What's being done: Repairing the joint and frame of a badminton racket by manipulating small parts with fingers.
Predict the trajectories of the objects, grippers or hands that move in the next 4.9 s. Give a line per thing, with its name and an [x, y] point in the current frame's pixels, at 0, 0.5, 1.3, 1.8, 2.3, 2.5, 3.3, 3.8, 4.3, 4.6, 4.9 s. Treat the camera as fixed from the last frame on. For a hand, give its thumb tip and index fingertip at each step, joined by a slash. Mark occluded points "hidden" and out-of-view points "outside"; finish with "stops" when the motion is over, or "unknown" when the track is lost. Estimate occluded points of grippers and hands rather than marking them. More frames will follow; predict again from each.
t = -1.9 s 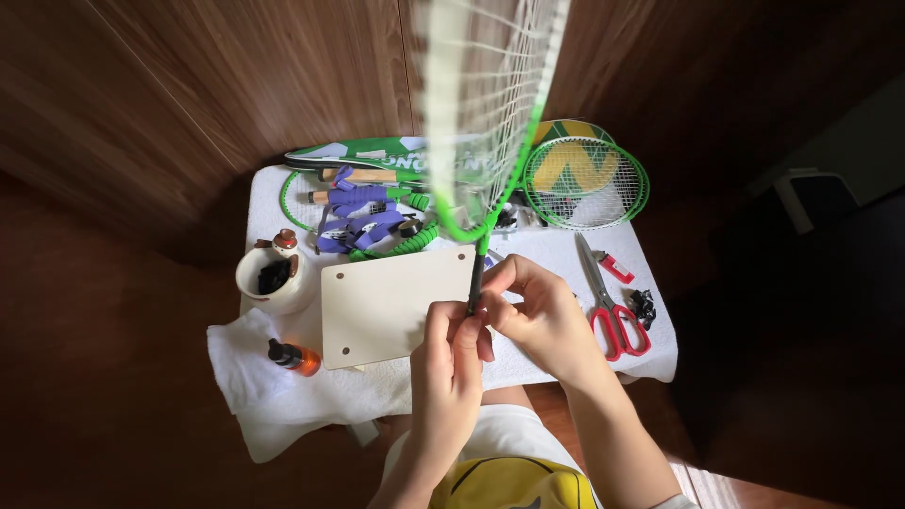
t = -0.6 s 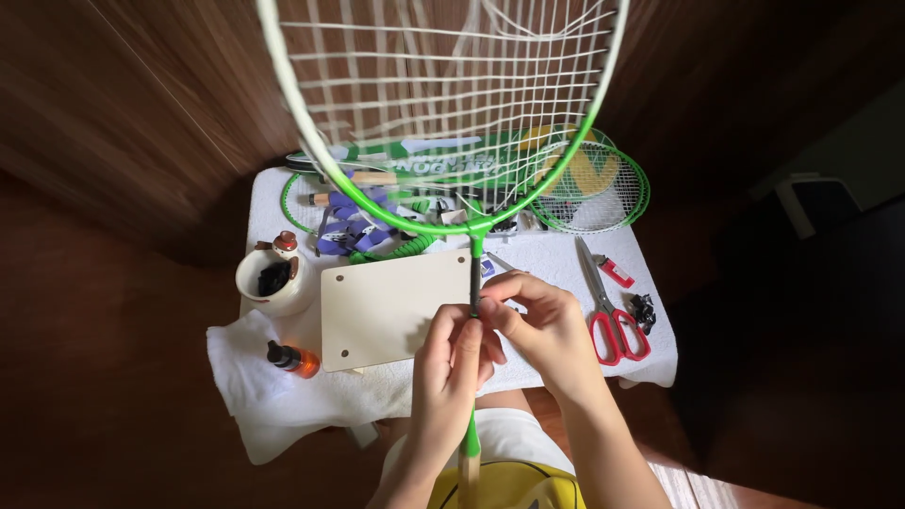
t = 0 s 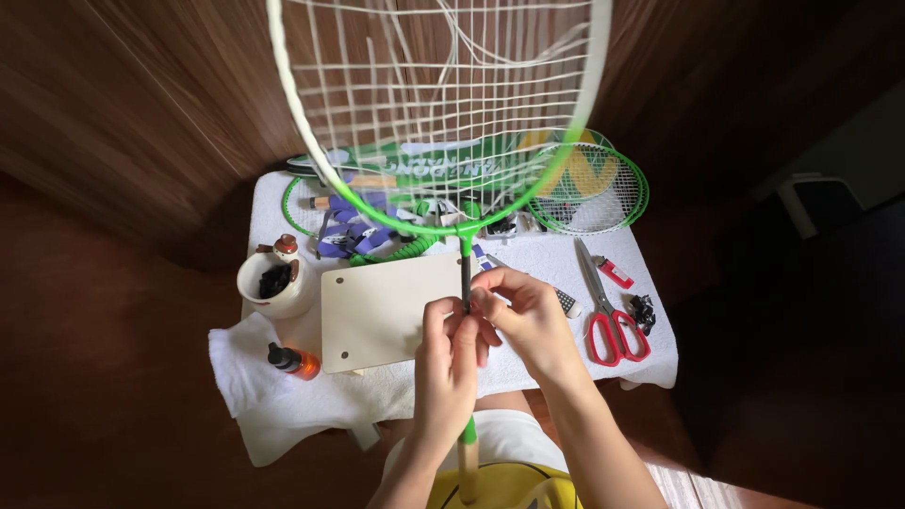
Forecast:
green and white badminton racket with loose strings: [465, 236] [399, 231] [455, 239] [492, 249] [475, 232] [479, 234] [500, 256] [508, 255] [497, 257] [474, 238] [479, 241]
strip of black tape: [467, 300] [420, 292] [460, 298] [477, 304] [473, 303] [474, 298] [485, 310] [489, 308] [484, 309] stops
left hand: [473, 319]/[477, 311] [415, 305]/[439, 319] [463, 316]/[472, 323] [474, 318]/[477, 320] [464, 312]/[485, 332] [471, 317]/[487, 322] [485, 328]/[496, 331] [486, 325]/[489, 328] [478, 323]/[493, 325] [466, 315]/[491, 330] [469, 316]/[493, 333]
right hand: [477, 296]/[472, 298] [511, 280]/[499, 281] [476, 297]/[471, 294] [486, 308]/[490, 304] [494, 297]/[493, 305] [490, 301]/[484, 293] [497, 299]/[484, 306] [500, 312]/[496, 311] [493, 311]/[495, 315] [502, 296]/[494, 300] [490, 302]/[477, 301]

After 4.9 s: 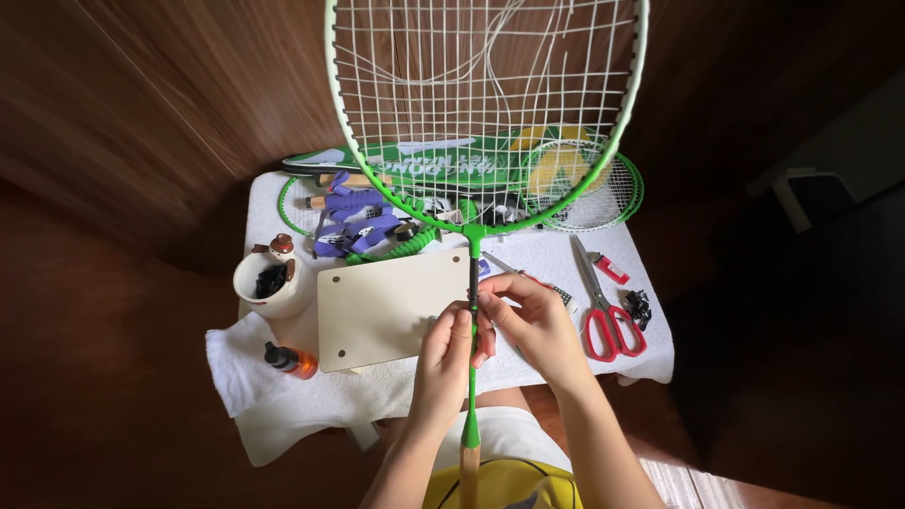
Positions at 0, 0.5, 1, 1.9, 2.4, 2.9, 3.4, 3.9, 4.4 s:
green and white badminton racket with loose strings: [474, 236] [478, 242] [465, 239] [385, 247] [408, 246] [440, 205] [458, 215] [479, 225] [459, 223]
strip of black tape: [474, 300] [476, 306] [464, 300] [404, 305] [420, 303] [453, 274] [470, 296] [479, 302] [463, 302]
left hand: [465, 311]/[488, 328] [467, 315]/[492, 331] [459, 312]/[483, 319] [402, 318]/[421, 325] [417, 317]/[439, 323] [462, 289]/[461, 286] [459, 306]/[477, 297] [464, 315]/[473, 299] [460, 324]/[453, 299]
right hand: [485, 297]/[472, 296] [488, 298]/[476, 304] [537, 277]/[522, 280] [641, 284]/[634, 284] [636, 294]/[644, 284] [512, 378]/[487, 364] [496, 404]/[475, 427] [496, 402]/[468, 427] [486, 403]/[460, 423]

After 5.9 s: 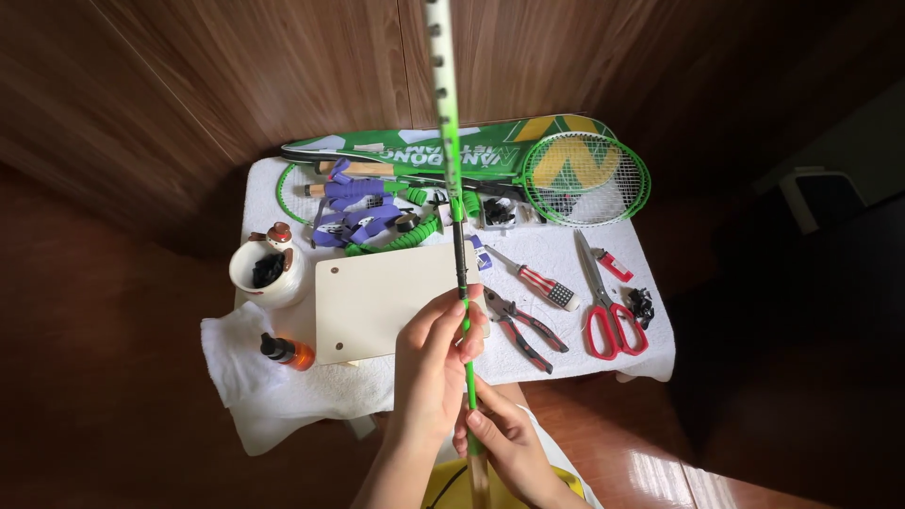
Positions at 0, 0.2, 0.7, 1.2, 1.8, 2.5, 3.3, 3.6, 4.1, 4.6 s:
green and white badminton racket with loose strings: [457, 212] [458, 208] [448, 198] [422, 219] [406, 224] [441, 203] [408, 209] [415, 219] [414, 201] [420, 193]
strip of black tape: [462, 291] [462, 293] [458, 280] [446, 288] [445, 287] [461, 285] [444, 283] [449, 286] [449, 272] [447, 264]
left hand: [460, 307]/[481, 292] [459, 309]/[482, 294] [467, 309]/[468, 278] [445, 303]/[436, 284] [454, 303]/[439, 299] [464, 305]/[455, 295] [450, 299]/[432, 273] [448, 305]/[436, 289] [453, 290]/[440, 281] [448, 287]/[438, 274]
right hand: [473, 416]/[461, 372] [468, 420]/[460, 374] [468, 406]/[474, 361] [488, 391]/[493, 353] [498, 381]/[499, 349] [487, 393]/[491, 354] [491, 393]/[492, 353] [497, 392]/[497, 355] [504, 387]/[502, 347] [488, 390]/[490, 346]

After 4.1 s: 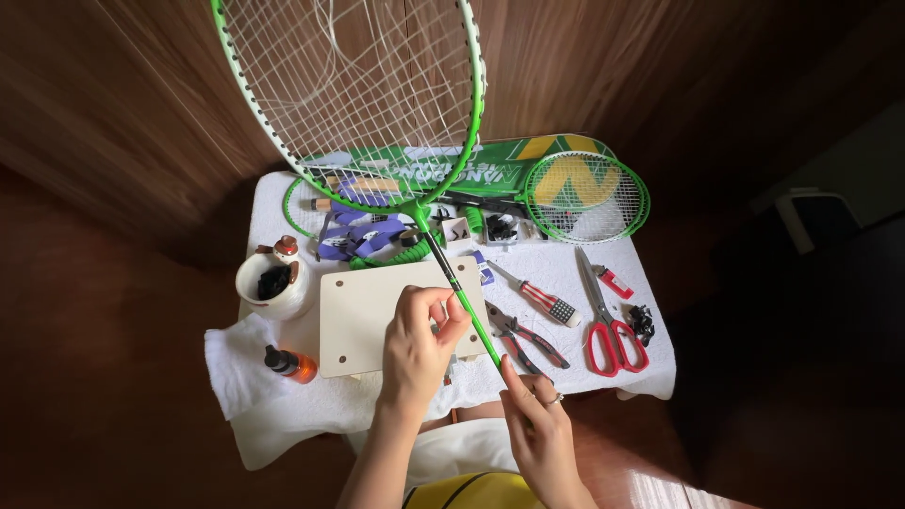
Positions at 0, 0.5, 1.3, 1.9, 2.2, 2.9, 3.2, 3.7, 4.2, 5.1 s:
green and white badminton racket with loose strings: [420, 216] [427, 209] [412, 229] [436, 221] [463, 205] [490, 170] [521, 171] [466, 171] [462, 199] [460, 205]
strip of black tape: [455, 287] [453, 279] [442, 292] [464, 302] [487, 285] [500, 274] [514, 273] [484, 256] [476, 269] [478, 283]
left hand: [459, 304]/[447, 295] [454, 301]/[445, 288] [442, 309]/[431, 310] [463, 322]/[448, 292] [489, 294]/[478, 289] [476, 266]/[490, 272] [516, 297]/[494, 234] [489, 275]/[482, 255] [459, 264]/[468, 257] [468, 284]/[485, 287]
right hand: [507, 401]/[506, 362] [491, 404]/[493, 360] [500, 420]/[486, 381] [523, 426]/[496, 390] [518, 415]/[509, 371] [545, 416]/[516, 393] [547, 400]/[525, 392] [498, 390]/[516, 373] [521, 398]/[521, 387] [538, 411]/[516, 427]

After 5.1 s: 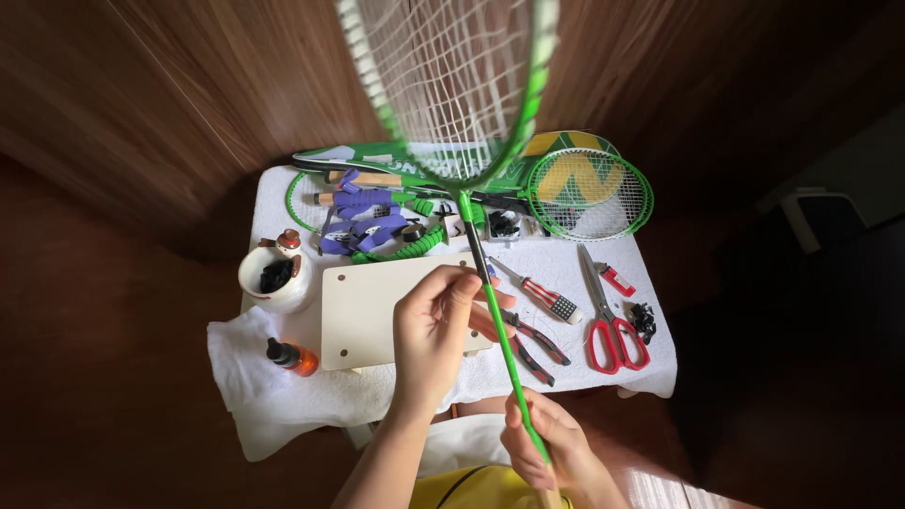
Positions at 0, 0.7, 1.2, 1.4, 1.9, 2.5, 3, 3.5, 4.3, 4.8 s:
green and white badminton racket with loose strings: [464, 202] [478, 202] [481, 207] [491, 210] [499, 205] [477, 203] [487, 201] [499, 194] [496, 205] [440, 224]
strip of black tape: [481, 280] [493, 281] [506, 295] [509, 295] [515, 291] [494, 288] [490, 278] [511, 276] [512, 277] [457, 290]
left hand: [472, 281]/[488, 284] [499, 310]/[493, 269] [489, 297]/[492, 281] [493, 299]/[495, 279] [508, 302]/[497, 286] [483, 299]/[478, 283] [484, 288]/[479, 279] [520, 296]/[501, 267] [538, 289]/[525, 257] [405, 272]/[422, 226]
right hand: [539, 408]/[517, 424] [543, 412]/[523, 438] [537, 407]/[515, 429] [536, 403]/[514, 421] [548, 405]/[540, 435] [538, 401]/[518, 427] [526, 383]/[503, 413] [534, 376]/[512, 393] [537, 376]/[516, 388] [513, 391]/[489, 412]

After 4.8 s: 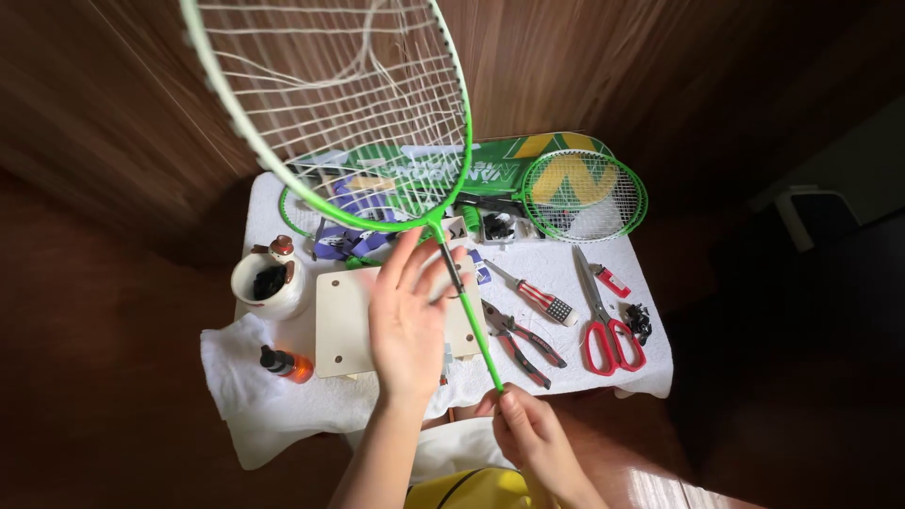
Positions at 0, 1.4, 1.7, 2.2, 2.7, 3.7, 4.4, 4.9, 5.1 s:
green and white badminton racket with loose strings: [436, 226] [440, 216] [450, 220] [467, 212] [468, 205] [444, 217] [441, 202] [434, 195] [438, 194]
strip of black tape: [452, 293] [454, 280] [462, 286] [471, 280] [471, 274] [435, 269] [437, 255] [434, 248] [429, 246]
left hand: [399, 276]/[416, 230] [464, 294]/[448, 293] [458, 291]/[457, 303] [484, 285]/[470, 289] [469, 273]/[469, 285] [420, 265]/[433, 265] [440, 263]/[444, 256] [431, 248]/[439, 245] [424, 241]/[435, 242]
right hand: [509, 393]/[485, 415] [502, 386]/[483, 413] [516, 400]/[507, 433] [516, 393]/[484, 395] [495, 381]/[483, 383] [457, 366]/[440, 366] [464, 336]/[443, 327] [459, 300]/[449, 290] [466, 301]/[447, 303]

